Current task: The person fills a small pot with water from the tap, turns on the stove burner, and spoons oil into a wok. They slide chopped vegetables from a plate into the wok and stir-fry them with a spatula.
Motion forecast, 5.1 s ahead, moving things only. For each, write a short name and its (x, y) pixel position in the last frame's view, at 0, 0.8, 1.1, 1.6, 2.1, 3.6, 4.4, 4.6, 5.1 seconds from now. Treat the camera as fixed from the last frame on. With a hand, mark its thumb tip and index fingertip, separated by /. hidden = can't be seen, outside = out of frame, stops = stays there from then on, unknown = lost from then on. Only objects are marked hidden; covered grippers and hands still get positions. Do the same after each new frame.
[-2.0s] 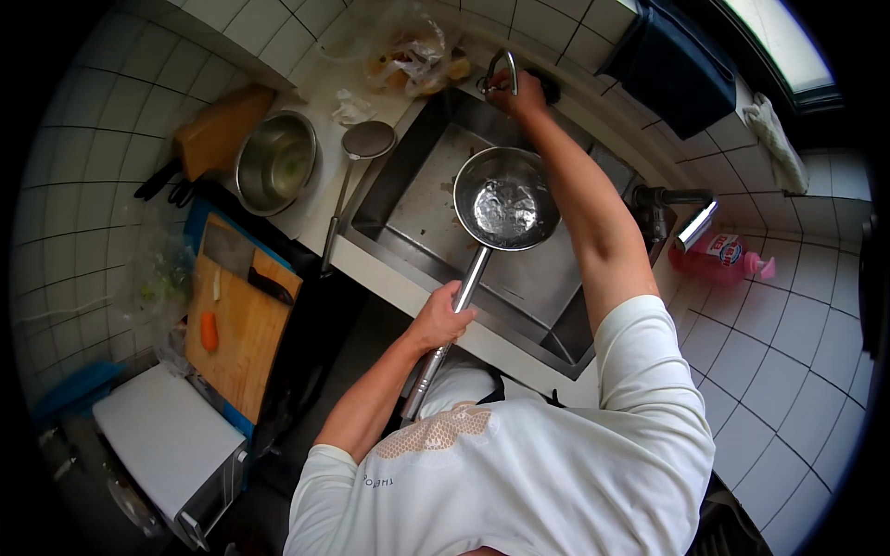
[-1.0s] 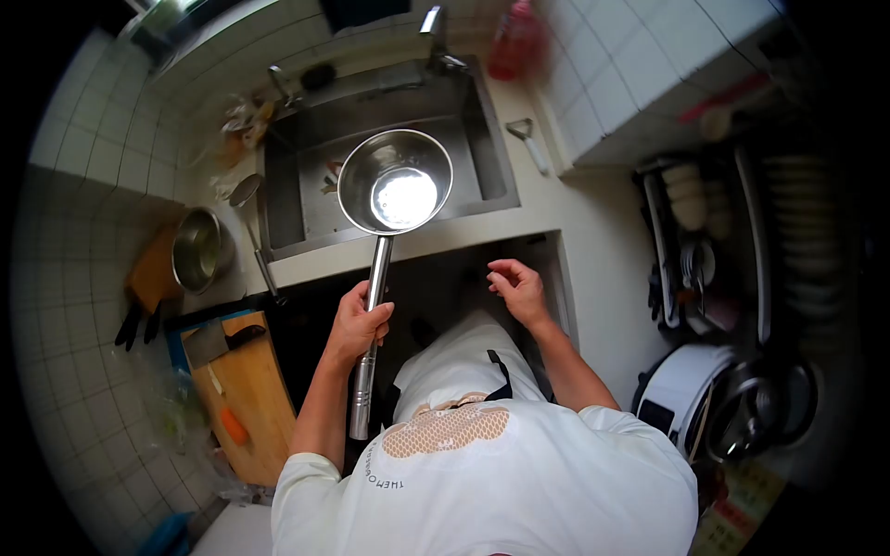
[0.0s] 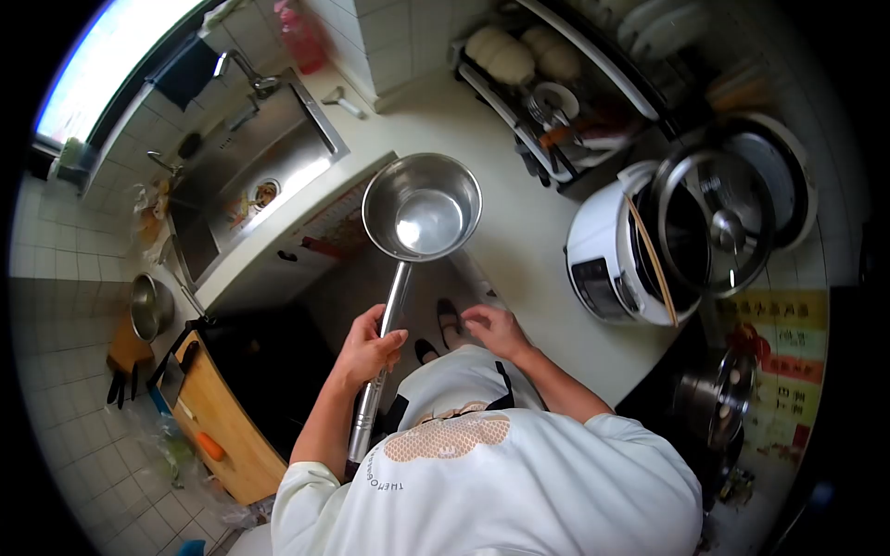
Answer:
small long-handled steel pot: (421, 207) (513, 312) (549, 358) (623, 385) (654, 358) (654, 346) stops
left hand: (409, 333)/(402, 322) (506, 433)/(497, 423) (523, 468)/(517, 452) (581, 468)/(574, 456) (618, 432)/(611, 424) (608, 515)/(616, 502) (600, 532)/(603, 521) (603, 533)/(606, 522) (607, 542)/(609, 532)
right hand: (469, 324)/(465, 316) (525, 404)/(520, 397) (530, 435)/(526, 427) (565, 466)/(564, 459) (599, 471)/(597, 466) (652, 495)/(668, 488) (650, 489)/(671, 479) (636, 517)/(650, 508) (677, 514)/(675, 510)

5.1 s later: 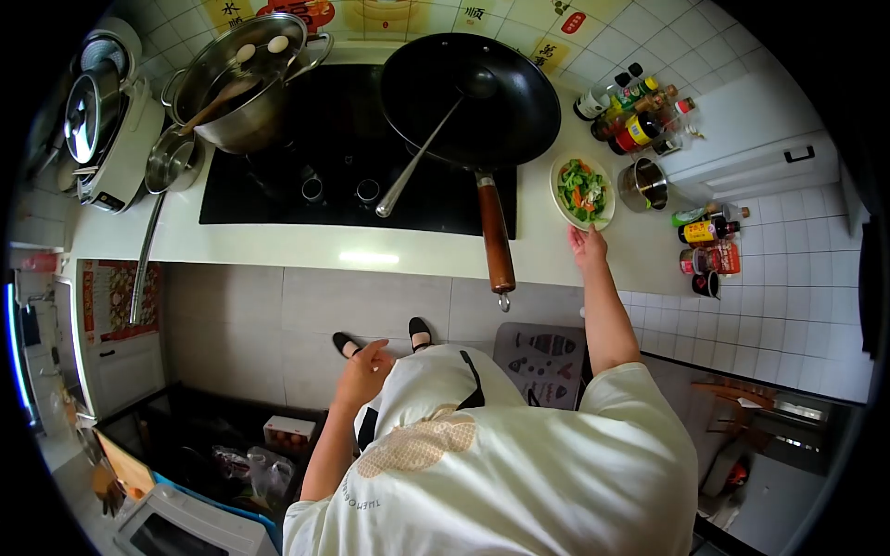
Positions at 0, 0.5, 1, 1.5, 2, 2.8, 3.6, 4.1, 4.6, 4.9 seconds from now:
left hand: (389, 362)/(385, 344) (389, 381)/(384, 363) (408, 387)/(399, 370) (425, 381)/(418, 368) (421, 377)/(416, 366) (389, 387)/(383, 375) stops
right hand: (590, 222)/(584, 220) (579, 229)/(581, 224) (464, 304)/(461, 305) (416, 304)/(415, 306) (392, 266)/(391, 264) (362, 197)/(366, 178) (360, 217)/(350, 197) (365, 239)/(358, 216) (361, 205)/(351, 187) (362, 202)/(368, 178)

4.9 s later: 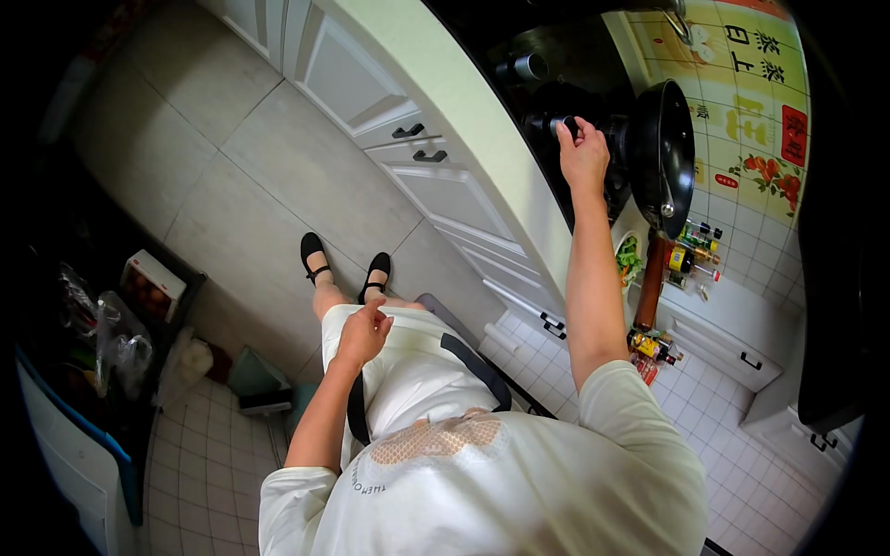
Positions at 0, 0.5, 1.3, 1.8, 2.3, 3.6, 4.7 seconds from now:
long steel ladle: (665, 188) (665, 188) (665, 188) (665, 188) (665, 188) (692, 215) (668, 225)
left hand: (388, 320)/(383, 301) (397, 311)/(391, 293) (391, 322)/(386, 306) (402, 334)/(396, 314) (421, 326)/(414, 302) (398, 323)/(392, 295) (402, 348)/(395, 322)
right hand: (558, 130)/(576, 120) (552, 145)/(568, 127) (558, 158)/(575, 140) (562, 173)/(580, 154) (570, 168)/(591, 153) (702, 242)/(705, 245) (651, 297)/(640, 281)

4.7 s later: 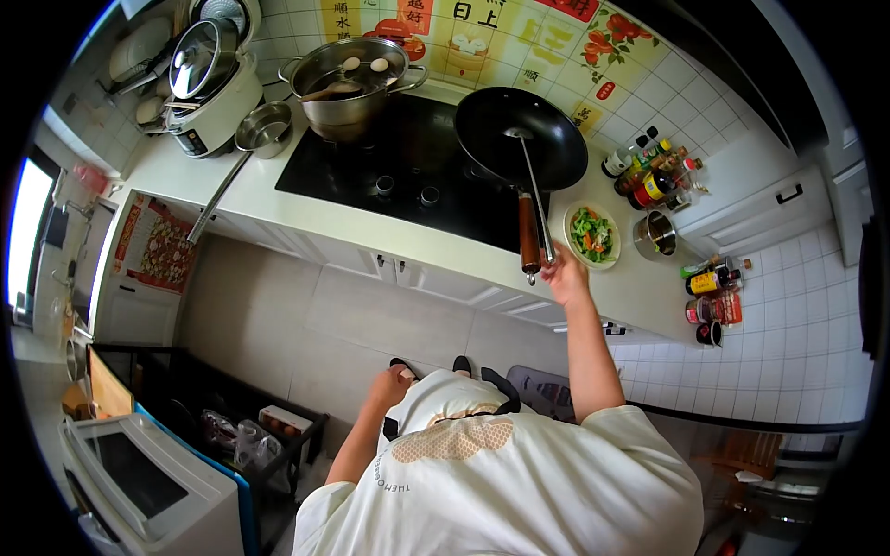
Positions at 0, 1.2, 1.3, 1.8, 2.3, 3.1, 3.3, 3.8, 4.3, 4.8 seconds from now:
left hand: (410, 380)/(404, 367) (420, 388)/(414, 380) (421, 389)/(415, 380) (434, 399)/(428, 392) (431, 395)/(425, 388) (421, 397)/(416, 390) (416, 393)/(409, 385) (392, 395)/(386, 386) (382, 426)/(373, 420) (372, 426)/(361, 422)
right hand: (561, 241)/(548, 238) (478, 277)/(464, 277) (449, 263)/(443, 262) (418, 197)/(431, 182) (422, 195)/(431, 183) (402, 250)/(409, 219) (423, 297)/(424, 267) (510, 312)/(512, 293) (571, 275)/(566, 273) (550, 225)/(556, 211)

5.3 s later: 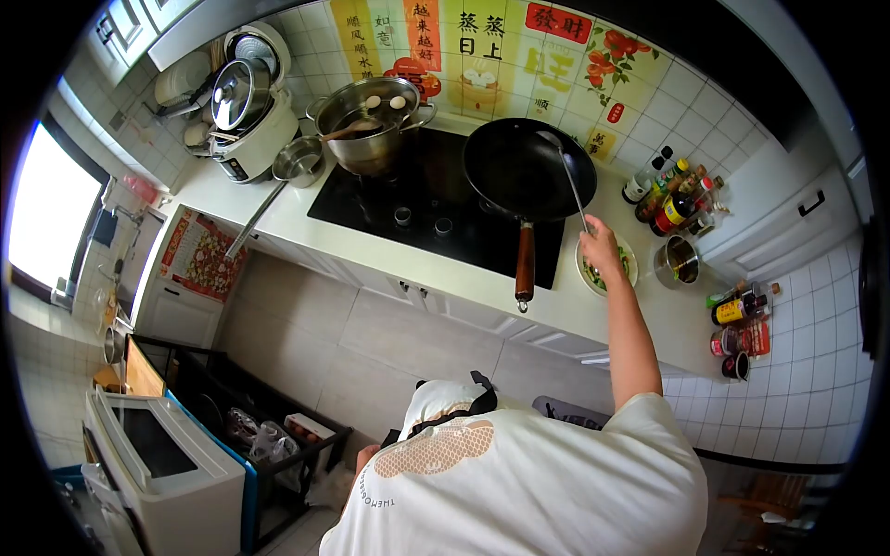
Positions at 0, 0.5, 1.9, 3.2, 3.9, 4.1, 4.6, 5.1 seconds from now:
long steel ladle: (573, 189) (554, 194) (550, 211) (513, 132) (424, 135) (495, 136) (559, 181) (549, 209)
left hand: (385, 456)/(383, 453) (380, 445)/(382, 442) (388, 444)/(396, 445) (410, 447)/(410, 441) (398, 462)/(394, 460) (383, 440)/(380, 437) (382, 446)/(381, 442) (389, 444)/(386, 442)
right hand: (585, 237)/(584, 220) (573, 242)/(572, 226) (595, 246)/(585, 233) (575, 165)/(552, 156) (451, 170)/(447, 156) (535, 187)/(525, 171) (588, 223)/(583, 212) (591, 246)/(582, 231)

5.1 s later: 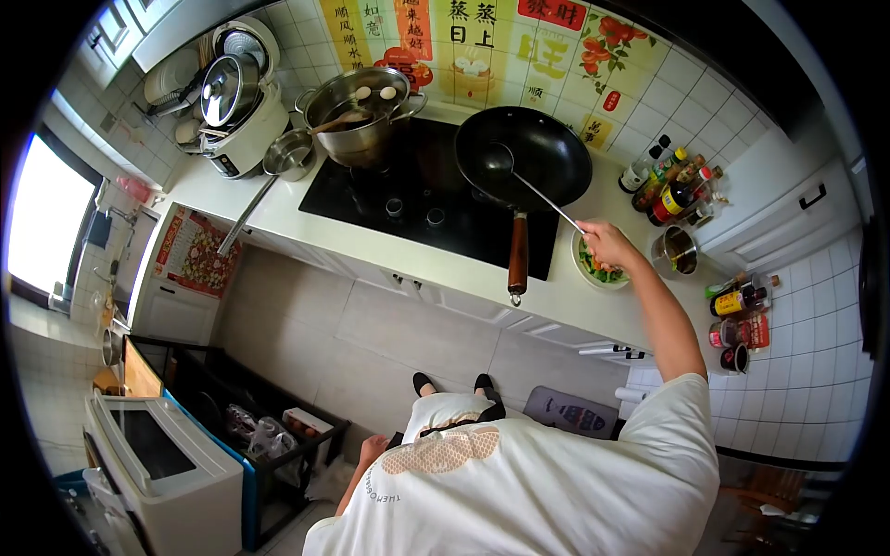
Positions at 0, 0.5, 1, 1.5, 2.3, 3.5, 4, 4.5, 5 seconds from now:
long steel ladle: (544, 199) (552, 184) (418, 120) (430, 131) (571, 179) (532, 148) (407, 116) (536, 152) (537, 188)
left hand: (386, 438)/(382, 436) (385, 428)/(382, 425) (382, 434)/(377, 428) (385, 445)/(381, 442) (384, 433)/(380, 429) (389, 435)/(387, 428) (384, 440)/(380, 434) (379, 428)/(374, 423) (381, 420)/(379, 415)
right hand: (586, 236)/(578, 221) (614, 230)/(597, 215) (460, 154)/(452, 137) (476, 170)/(471, 156) (599, 222)/(597, 209) (585, 194)/(571, 179) (454, 154)/(449, 137) (576, 204)/(572, 191) (578, 230)/(573, 217)

